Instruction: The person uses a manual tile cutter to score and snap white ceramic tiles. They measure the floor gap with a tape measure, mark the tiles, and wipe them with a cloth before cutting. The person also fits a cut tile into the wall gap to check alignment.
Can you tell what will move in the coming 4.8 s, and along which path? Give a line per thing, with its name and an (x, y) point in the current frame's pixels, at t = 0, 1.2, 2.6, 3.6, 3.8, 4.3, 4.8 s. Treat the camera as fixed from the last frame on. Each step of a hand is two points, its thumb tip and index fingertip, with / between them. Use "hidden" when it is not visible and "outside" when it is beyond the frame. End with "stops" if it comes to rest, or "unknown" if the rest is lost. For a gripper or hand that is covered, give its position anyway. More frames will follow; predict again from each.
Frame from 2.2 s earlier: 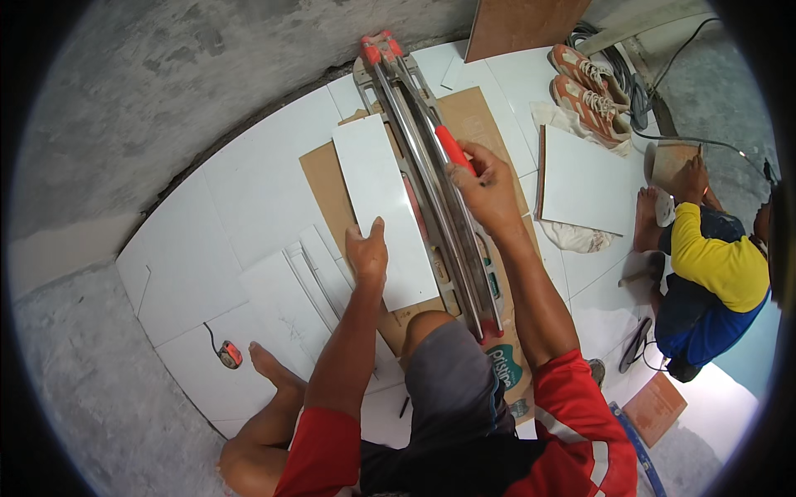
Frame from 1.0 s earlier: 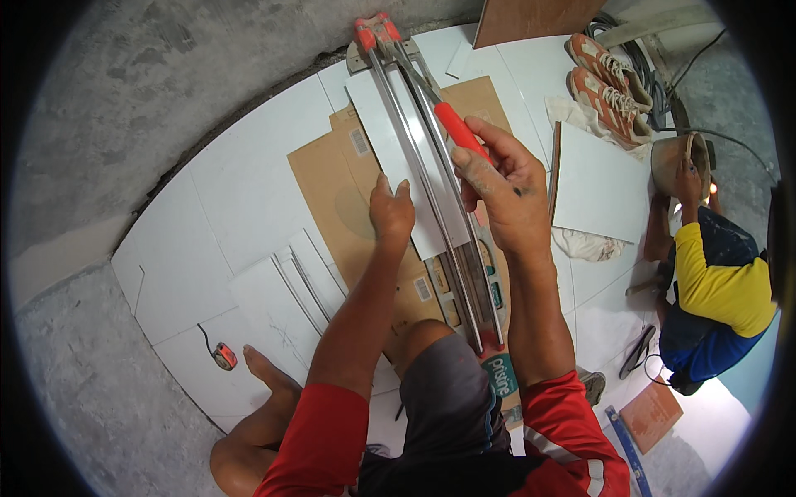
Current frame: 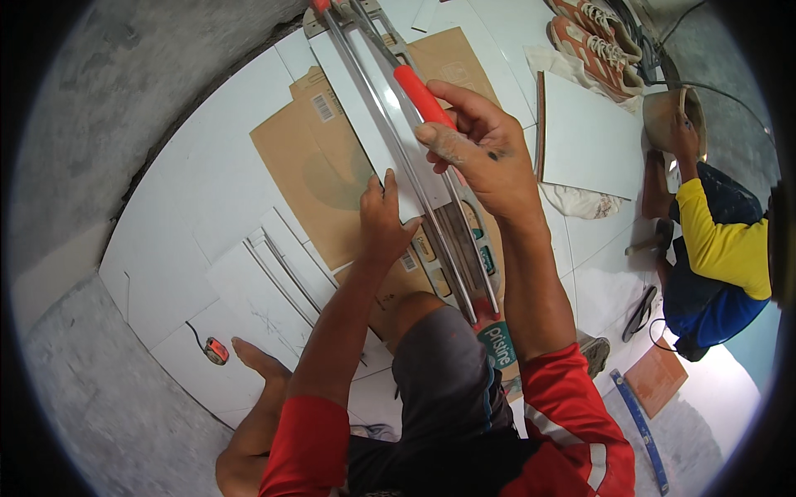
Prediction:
red tile cutter handle: (425, 102) (423, 129) (422, 138) stops
left hand: (418, 221)/(390, 172) (151, 289)/(132, 258) (385, 171)/(374, 179) (400, 194)/(387, 192) stops
right hand: (417, 132)/(427, 93) (405, 135)/(417, 132) (447, 182)/(444, 180) (501, 225)/(507, 201) stops

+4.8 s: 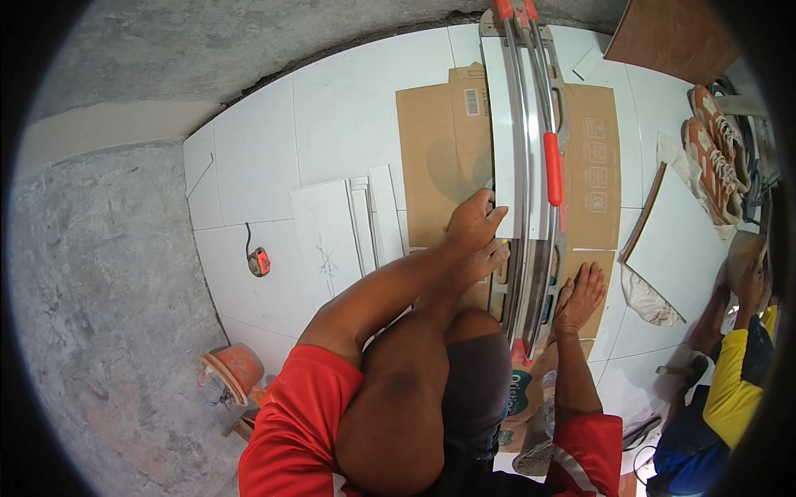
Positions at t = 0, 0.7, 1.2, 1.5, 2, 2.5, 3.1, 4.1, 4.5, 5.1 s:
red tile cutter handle: (552, 169) (552, 169) (552, 169) (558, 156) (588, 120) (590, 127) (590, 130) (581, 122) (583, 114) (575, 132)
left hand: (504, 209)/(494, 203) (500, 210)/(489, 208) (504, 209)/(493, 208) (503, 209)/(493, 203) (503, 208)/(495, 201) (500, 207)/(492, 203) (502, 205)/(494, 204) (497, 205)/(492, 201) (509, 101)/(488, 71) (525, 61)/(504, 39)
right hand: (572, 282)/(587, 263) (569, 284)/(583, 265) (540, 240)/(567, 215) (547, 191)/(567, 163) (575, 140)/(594, 103) (578, 132)/(595, 94) (575, 136)/(590, 99) (574, 140)/(584, 96) (576, 147)/(595, 107) (576, 169)/(588, 141)

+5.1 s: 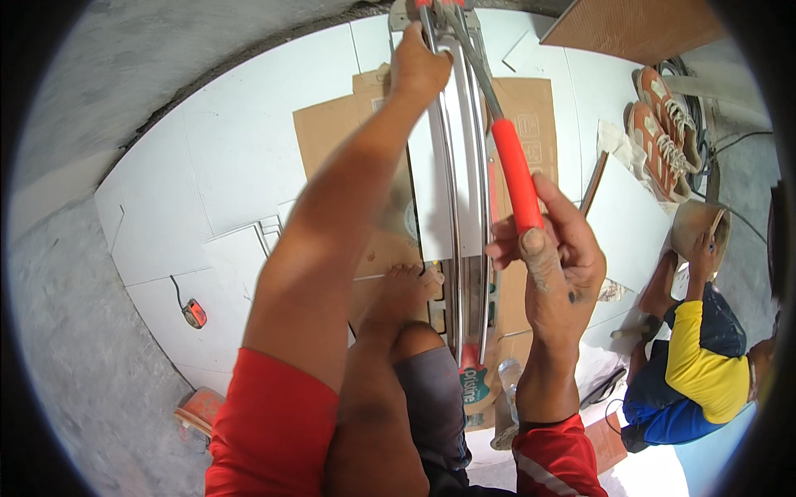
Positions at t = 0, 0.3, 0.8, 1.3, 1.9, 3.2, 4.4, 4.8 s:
red tile cutter handle: (517, 176) (507, 196) (491, 202) (489, 202) (490, 199) (481, 387) (479, 398) (478, 394)
left hand: (445, 53)/(420, 29) (452, 64)/(428, 41) (451, 67)/(425, 51) (453, 64)/(430, 52) (459, 62)/(439, 52) (462, 275)/(454, 261) (466, 294)/(455, 280) (466, 291)/(454, 282)
right hand: (519, 232)/(532, 179) (511, 242)/(520, 200) (488, 237)/(494, 201) (486, 236)/(490, 198) (487, 206)/(484, 186) (477, 399)/(475, 382) (475, 409)/(473, 392) (476, 401)/(476, 383)

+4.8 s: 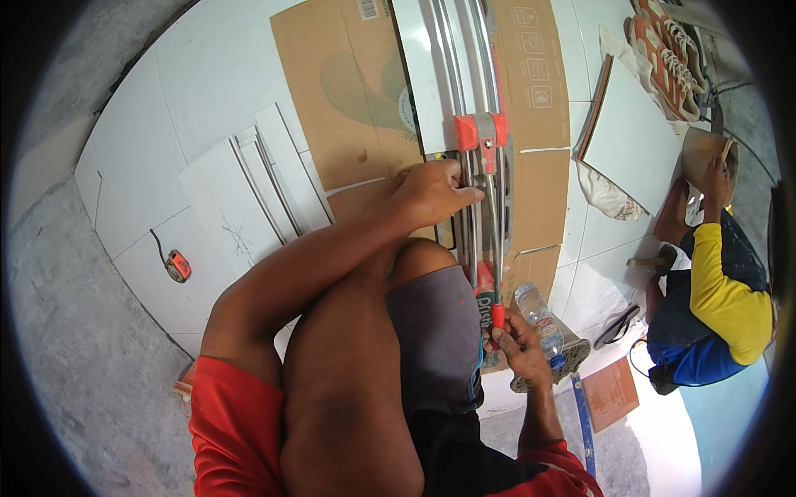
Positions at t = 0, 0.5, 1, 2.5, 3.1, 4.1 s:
white ceramic tile: (434, 50) (433, 44) (424, 39) (411, 34) (405, 32) (413, 33)
red tile cutter handle: (499, 321) (495, 308) (490, 297) (493, 253) (486, 155) (479, 32)
left hand: (476, 195)/(461, 188) (472, 195)/(448, 182) (473, 192)/(462, 189) (411, 71)/(396, 62) (409, 73)/(394, 63) (419, 77)/(405, 65)
right hand: (497, 330)/(494, 309) (492, 313)/(497, 292) (486, 308)/(493, 286) (486, 244)/(491, 222) (484, 147)/(490, 117) (471, 23)/(471, 6)

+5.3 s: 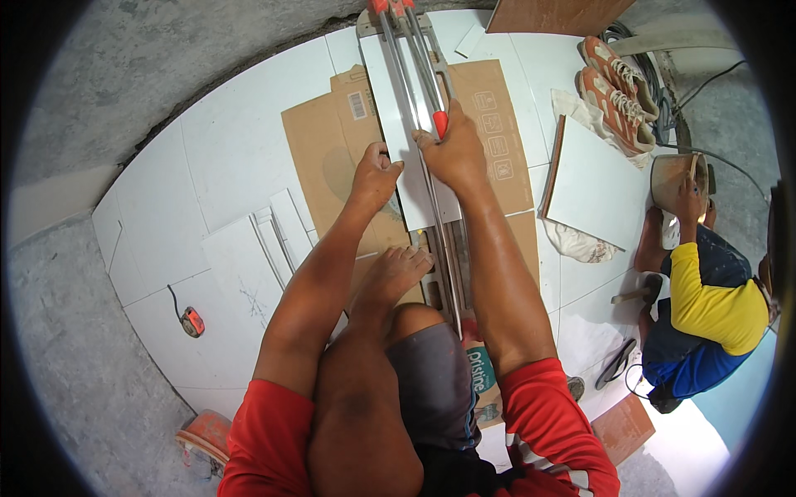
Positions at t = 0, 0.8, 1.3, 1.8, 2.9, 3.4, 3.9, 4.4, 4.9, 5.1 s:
white ceramic tile: (403, 127) (399, 130) (395, 130) (389, 135) (393, 114) stops
narrow white tile strip: hidden hidden hidden (443, 188) (567, 161) (259, 14) (157, 291) (162, 218) (153, 164) (152, 152)
red tile cutter handle: (444, 132) (443, 134) (442, 134) (449, 148) stops
left hand: (401, 165)/(390, 153) (399, 164)/(388, 154) (398, 164)/(387, 153) (382, 169)/(373, 159) (476, 225)/(466, 190) (272, 365)/(277, 310) (198, 355)/(204, 343) (153, 277)/(155, 279) (119, 209)/(123, 207) (116, 190)/(118, 189)
right hand: (423, 133)/(450, 107) (434, 140)/(440, 120) (425, 134)/(438, 126) (442, 181)/(464, 164) (527, 274)/(546, 255) (405, 322)/(411, 224) (97, 209)/(102, 108) (181, 116)/(187, 119) (199, 107)/(202, 103) (200, 101)/(205, 96)

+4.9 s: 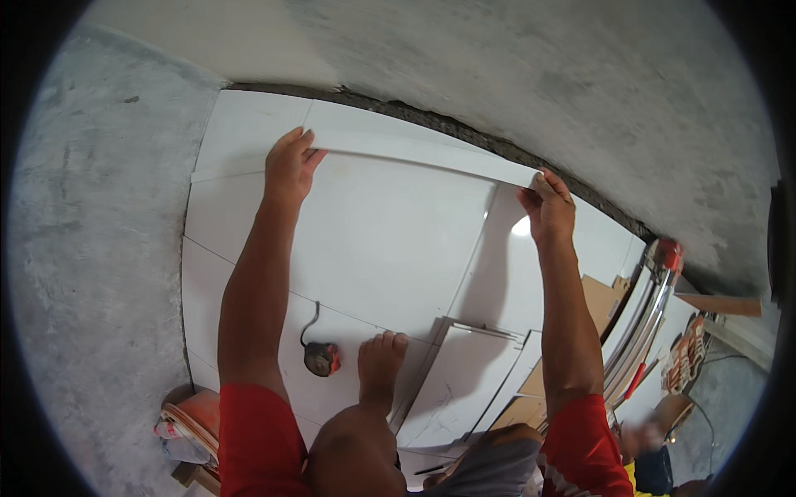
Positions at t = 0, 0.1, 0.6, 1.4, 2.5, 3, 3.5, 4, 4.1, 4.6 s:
narrow white tile strip: (425, 152) (424, 128) (411, 111) stops
left hand: (307, 137)/(303, 131) (314, 103)/(307, 98) (314, 85)/(306, 82) (308, 90)/(306, 90) stops
right hand: (538, 174)/(538, 169) (531, 160)/(534, 156) (508, 144)/(514, 146) (507, 149)/(506, 144) (514, 153)/(513, 147) stops

